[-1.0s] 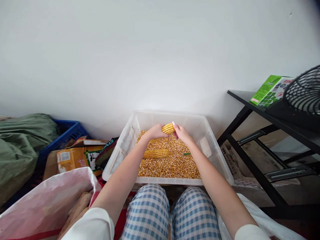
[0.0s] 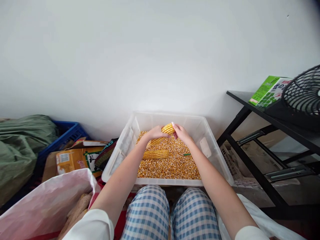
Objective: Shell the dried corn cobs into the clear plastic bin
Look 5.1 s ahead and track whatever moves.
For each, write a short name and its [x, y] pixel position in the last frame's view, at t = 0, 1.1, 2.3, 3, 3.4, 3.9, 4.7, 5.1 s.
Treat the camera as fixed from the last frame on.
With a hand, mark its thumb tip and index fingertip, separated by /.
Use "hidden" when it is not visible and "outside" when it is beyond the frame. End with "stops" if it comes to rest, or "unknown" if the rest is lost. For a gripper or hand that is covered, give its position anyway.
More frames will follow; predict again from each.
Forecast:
partly shelled dried corn cob: [163, 133] [165, 130] [168, 134] [168, 136] [170, 137] [171, 138] [176, 134] [182, 136]
left hand: [171, 137]/[169, 133] [166, 137]/[168, 124] [177, 136]/[177, 129] [178, 136]/[178, 133] [180, 136]/[179, 134] [181, 135]/[180, 133] [181, 139]/[179, 136] [184, 144]/[180, 138]
right hand: [173, 123]/[171, 129] [179, 121]/[175, 127] [179, 120]/[175, 119] [178, 121]/[175, 120] [177, 122]/[176, 121] [176, 122]/[177, 120] [185, 119]/[183, 117] [201, 119]/[188, 122]

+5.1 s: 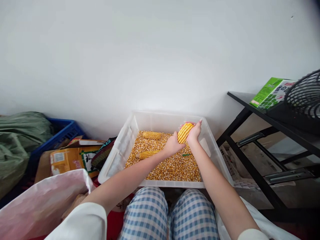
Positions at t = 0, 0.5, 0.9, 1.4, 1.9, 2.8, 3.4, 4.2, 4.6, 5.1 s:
partly shelled dried corn cob: [182, 137] [180, 135] [182, 135] [176, 135] [181, 136] [177, 134] [181, 138] [176, 135] stops
right hand: [202, 120]/[189, 123] [200, 120]/[187, 123] [201, 119]/[190, 123] [192, 117]/[184, 123] [198, 122]/[190, 124] [196, 118]/[186, 121] [198, 118]/[190, 123] [187, 119]/[184, 120] [186, 118]/[180, 119] [185, 119]/[180, 121]

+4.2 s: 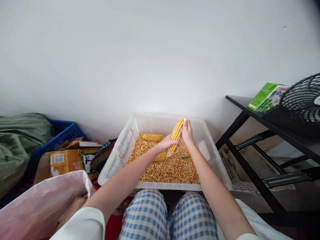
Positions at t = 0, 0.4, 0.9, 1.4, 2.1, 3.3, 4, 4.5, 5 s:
partly shelled dried corn cob: [175, 137] [174, 136] [173, 137] [180, 138] [179, 137] [183, 136] [179, 132] [179, 131] [173, 132]
left hand: [182, 144]/[182, 138] [180, 145]/[179, 135] [178, 145]/[179, 138] [179, 146]/[177, 137] [186, 145]/[182, 137] [182, 149]/[178, 136] [178, 132]/[179, 136] [178, 133]/[178, 138] [173, 127]/[177, 129]
right hand: [186, 122]/[183, 122] [185, 121]/[179, 121] [184, 122]/[179, 124] [198, 126]/[188, 126] [196, 121]/[186, 126] [197, 124]/[187, 124] [192, 121]/[183, 122] unknown

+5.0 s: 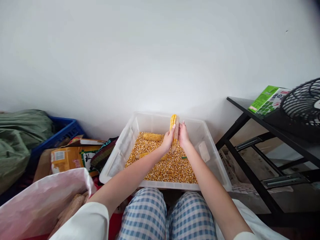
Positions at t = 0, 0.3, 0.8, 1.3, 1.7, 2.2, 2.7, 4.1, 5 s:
partly shelled dried corn cob: [174, 132] [165, 130] [169, 138] [168, 137] [167, 139] [164, 137] [164, 138] [154, 132] [153, 133]
left hand: [174, 127]/[178, 129] [169, 121]/[166, 121] [174, 125]/[169, 122] [172, 124]/[167, 120] [168, 122]/[165, 121] [163, 120]/[158, 120] [162, 119]/[159, 120] [149, 121]/[146, 122] [147, 121]/[145, 123]
right hand: [183, 122]/[173, 122] [177, 125]/[170, 127] [175, 127]/[165, 129] [174, 127]/[168, 133] [176, 126]/[169, 135] [171, 128]/[167, 138] [174, 126]/[165, 136] [158, 140]/[158, 135] [157, 141]/[158, 135]

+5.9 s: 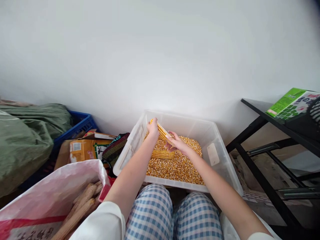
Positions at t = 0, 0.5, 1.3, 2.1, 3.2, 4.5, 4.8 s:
left hand: [156, 119]/[154, 121] [161, 118]/[159, 119] [168, 120]/[165, 119] [167, 119]/[165, 118] [166, 117]/[163, 117] [172, 118]/[168, 118] [172, 118]/[170, 119]
right hand: [168, 136]/[168, 132] [166, 143]/[168, 142] [164, 146]/[167, 144] [164, 146]/[166, 145] [166, 142]/[165, 145] [165, 141]/[165, 142] [167, 142]/[167, 144]

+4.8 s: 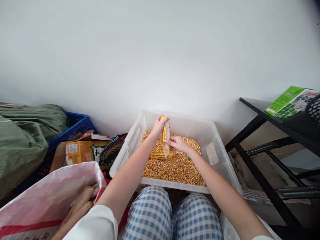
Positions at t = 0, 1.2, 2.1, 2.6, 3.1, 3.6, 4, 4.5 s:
left hand: [170, 118]/[168, 119] [167, 113]/[168, 119] [171, 116]/[177, 121] [174, 117]/[179, 125] [173, 117]/[177, 126] [172, 117]/[175, 126] [175, 119]/[177, 129] [175, 118]/[178, 127]
right hand: [165, 143]/[165, 145] [168, 137]/[169, 141] [170, 137]/[171, 140] [172, 134]/[171, 135] [172, 136]/[169, 136] [175, 132]/[170, 140] [176, 129]/[168, 135] [174, 133]/[178, 131]

